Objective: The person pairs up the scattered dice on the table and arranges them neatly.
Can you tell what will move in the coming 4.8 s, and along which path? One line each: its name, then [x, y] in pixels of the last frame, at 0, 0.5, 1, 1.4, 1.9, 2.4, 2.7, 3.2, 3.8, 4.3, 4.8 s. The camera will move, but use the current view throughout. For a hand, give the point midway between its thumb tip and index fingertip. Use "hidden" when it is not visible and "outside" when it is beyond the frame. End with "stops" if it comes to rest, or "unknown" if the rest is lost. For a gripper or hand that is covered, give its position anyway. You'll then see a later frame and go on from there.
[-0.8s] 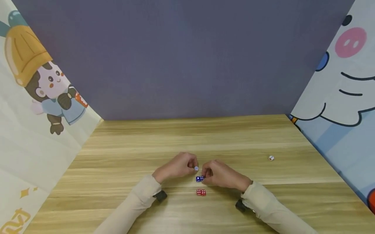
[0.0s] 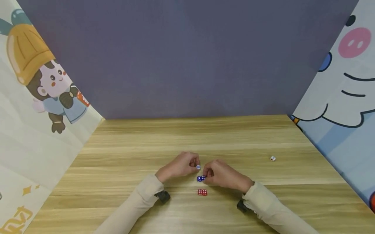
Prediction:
right hand: [205, 182] [205, 182] [213, 173] [233, 164] [271, 157] [275, 161] [274, 161] [276, 167] stops

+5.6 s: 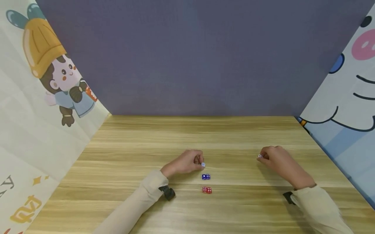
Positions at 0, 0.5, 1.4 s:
white die: [260, 156] [232, 155] [206, 164]
right hand: [261, 161] [233, 161] [209, 168]

